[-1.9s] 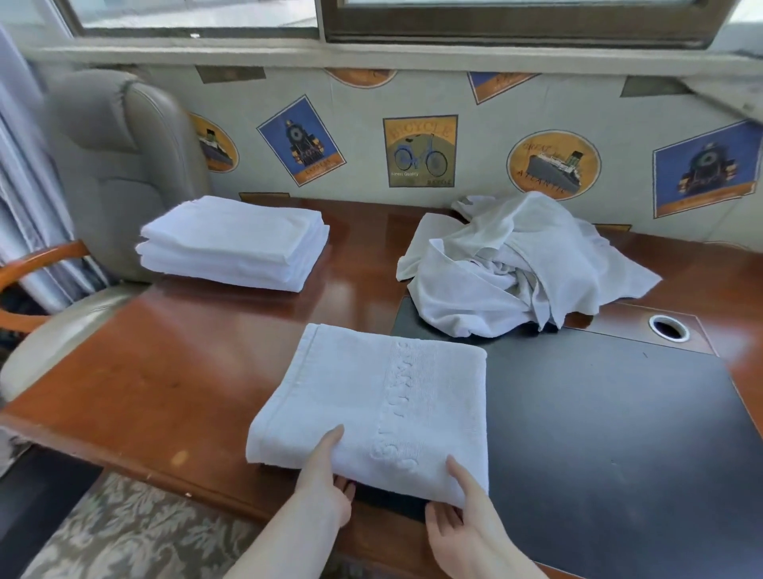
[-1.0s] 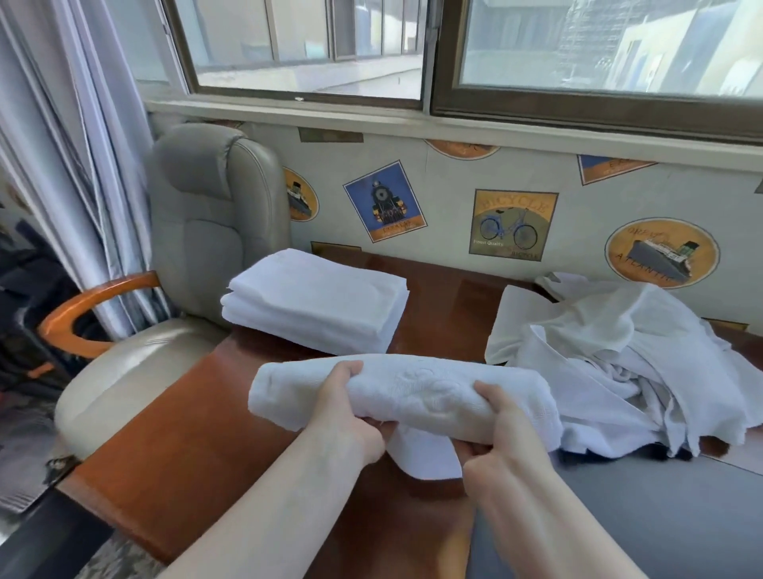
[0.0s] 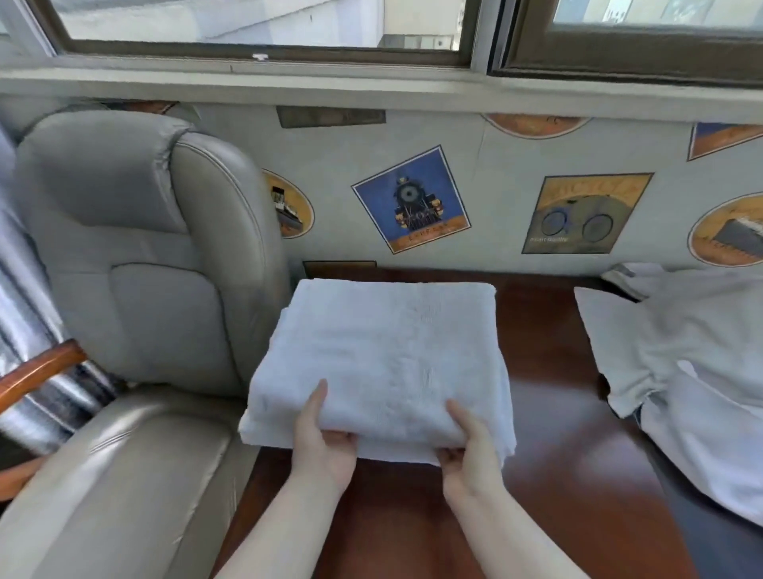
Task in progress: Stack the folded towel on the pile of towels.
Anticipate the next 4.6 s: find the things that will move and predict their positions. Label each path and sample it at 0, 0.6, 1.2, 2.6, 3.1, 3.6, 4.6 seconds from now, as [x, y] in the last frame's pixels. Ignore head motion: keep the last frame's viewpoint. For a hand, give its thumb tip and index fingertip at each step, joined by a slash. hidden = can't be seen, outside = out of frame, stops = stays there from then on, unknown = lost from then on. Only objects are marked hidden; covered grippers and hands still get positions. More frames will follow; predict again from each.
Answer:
white embossed towel: [381, 358] [379, 355] [381, 357] [373, 342] stops
small white hand towel: [713, 439] [713, 439] [713, 439] [699, 458] [725, 504] outside outside
large white towel: [691, 325] [691, 325] [691, 325] [691, 325] [701, 342] outside outside
left hand: [342, 381]/[343, 374] [376, 362]/[363, 326] [384, 325]/[360, 297] outside outside outside unknown
right hand: [439, 404]/[451, 397] [406, 366]/[411, 330] [398, 335]/[410, 304] outside outside outside unknown

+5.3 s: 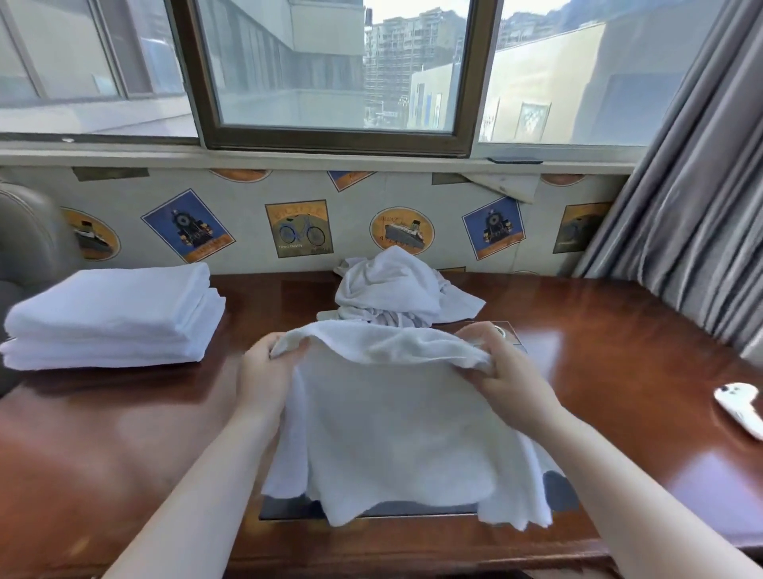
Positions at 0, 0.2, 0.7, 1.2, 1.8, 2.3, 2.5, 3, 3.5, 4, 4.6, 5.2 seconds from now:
small white hand towel: [399, 418] [423, 411] [427, 369] [391, 404] [357, 451] [377, 454] [401, 451] [436, 451] [456, 458] [466, 441] [411, 442] [397, 449]
left hand: [308, 341]/[309, 341] [299, 330]/[310, 329] [301, 300]/[317, 299] [282, 469]/[302, 435] [384, 494]/[391, 476] [479, 455]/[459, 421] [516, 463]/[487, 417] [513, 458]/[486, 417] [521, 460]/[498, 418] [435, 469]/[404, 435] [272, 475]/[260, 444] [257, 484]/[241, 499]
right hand: [451, 365]/[457, 341] [498, 346]/[499, 347] [549, 310]/[531, 303] [517, 467]/[502, 444] [432, 509]/[435, 512] [540, 494]/[533, 450] [619, 535]/[587, 484] [544, 434]/[538, 407] [527, 392]/[528, 372] [461, 414]/[456, 385] [352, 459]/[355, 424] [268, 533]/[264, 508]

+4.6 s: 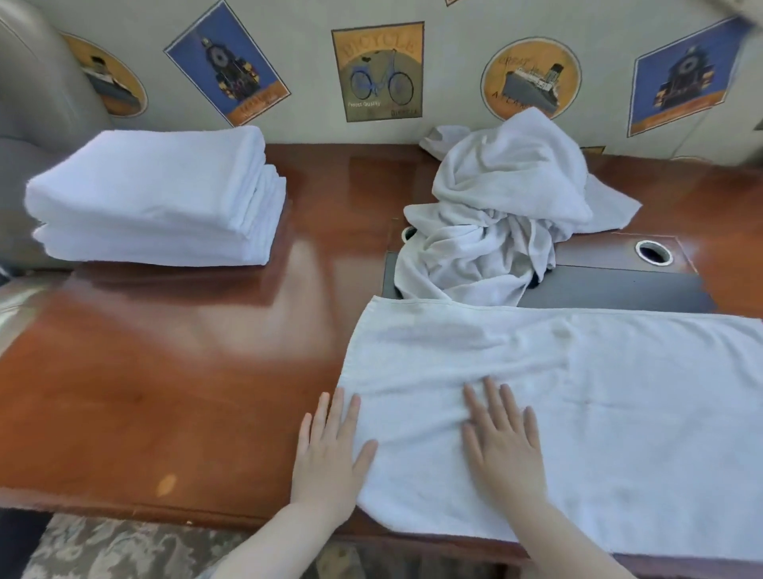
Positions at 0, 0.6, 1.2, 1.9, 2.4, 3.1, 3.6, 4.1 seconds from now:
small white hand towel: [566, 424] [566, 450] [511, 434] [488, 406] [569, 443] [742, 466] outside outside
left hand: [374, 437]/[353, 388] [357, 446]/[340, 463] [344, 403]/[339, 386] [362, 296]/[359, 294] [464, 235]/[458, 244] outside outside outside
right hand: [469, 420]/[474, 377] [377, 510]/[368, 478] outside/[309, 524] [334, 488]/[319, 489] [533, 544]/[525, 519] outside outside outside

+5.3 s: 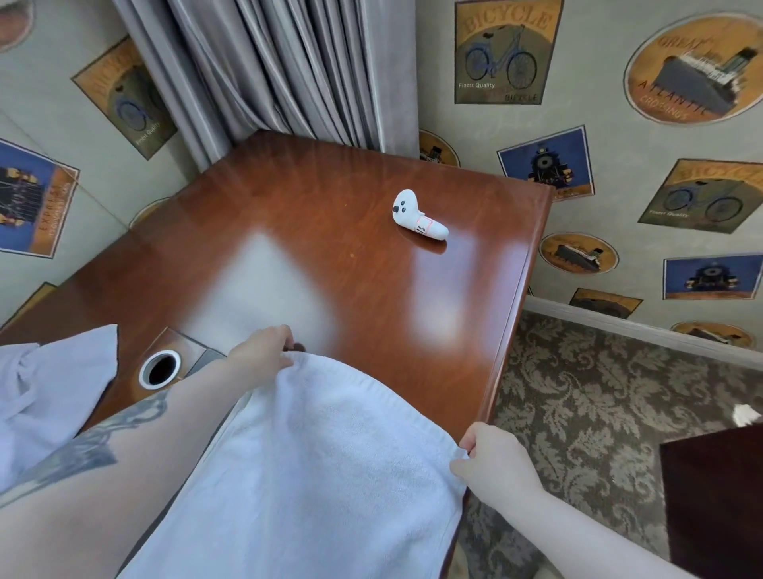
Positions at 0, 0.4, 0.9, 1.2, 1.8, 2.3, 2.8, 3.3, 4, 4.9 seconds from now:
small white hand towel: [322, 478] [317, 443] [233, 375] [252, 489] outside outside outside outside [262, 538] [258, 541]
left hand: [286, 355]/[289, 348] [160, 341]/[154, 346] outside unknown
right hand: [460, 460]/[461, 452] [460, 347]/[465, 343] [403, 141]/[395, 146] [281, 60]/[282, 94] [101, 238]/[73, 255] [434, 477]/[423, 497] [476, 476]/[461, 499] [416, 442]/[425, 449] [278, 385]/[278, 379] [291, 548]/[268, 515]

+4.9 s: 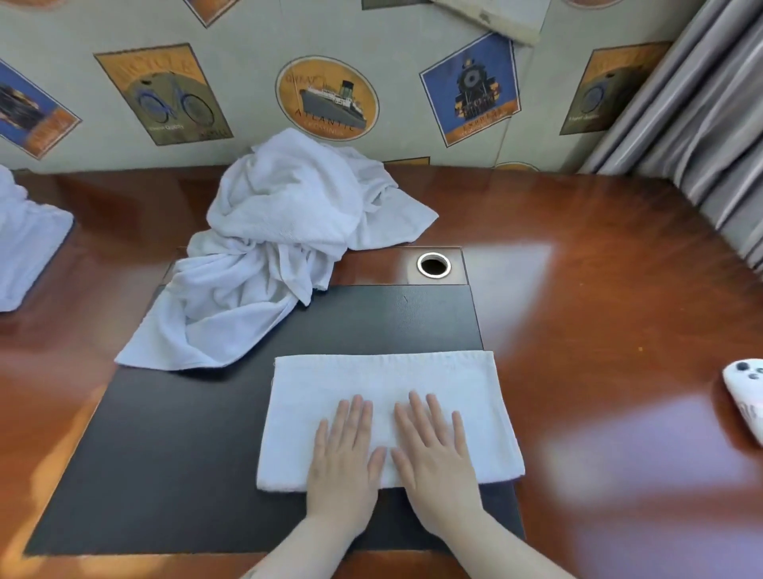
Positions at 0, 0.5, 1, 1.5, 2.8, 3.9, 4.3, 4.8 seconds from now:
small white hand towel: [387, 418] [381, 398] [396, 487] [386, 496] outside [35, 265] [27, 269] [38, 270]
left hand: [374, 438]/[360, 419] [281, 483]/[272, 499] outside outside outside outside outside outside
right hand: [400, 449]/[403, 414] [500, 468]/[509, 467] outside outside outside outside outside outside

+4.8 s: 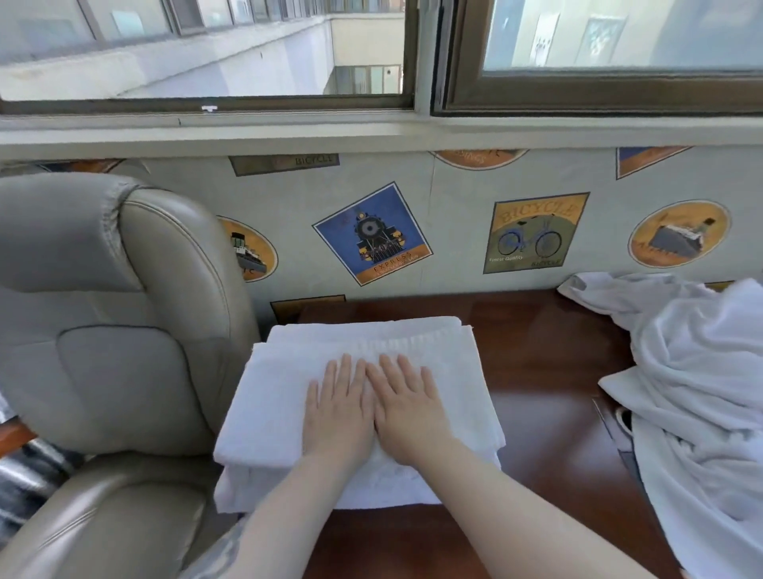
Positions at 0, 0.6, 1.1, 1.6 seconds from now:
small white hand towel: [358, 400] [330, 360] [330, 360] hidden
left hand: [366, 387]/[356, 348] [627, 543]/[596, 474] outside outside
right hand: [371, 393]/[370, 356] outside/[684, 527] outside outside

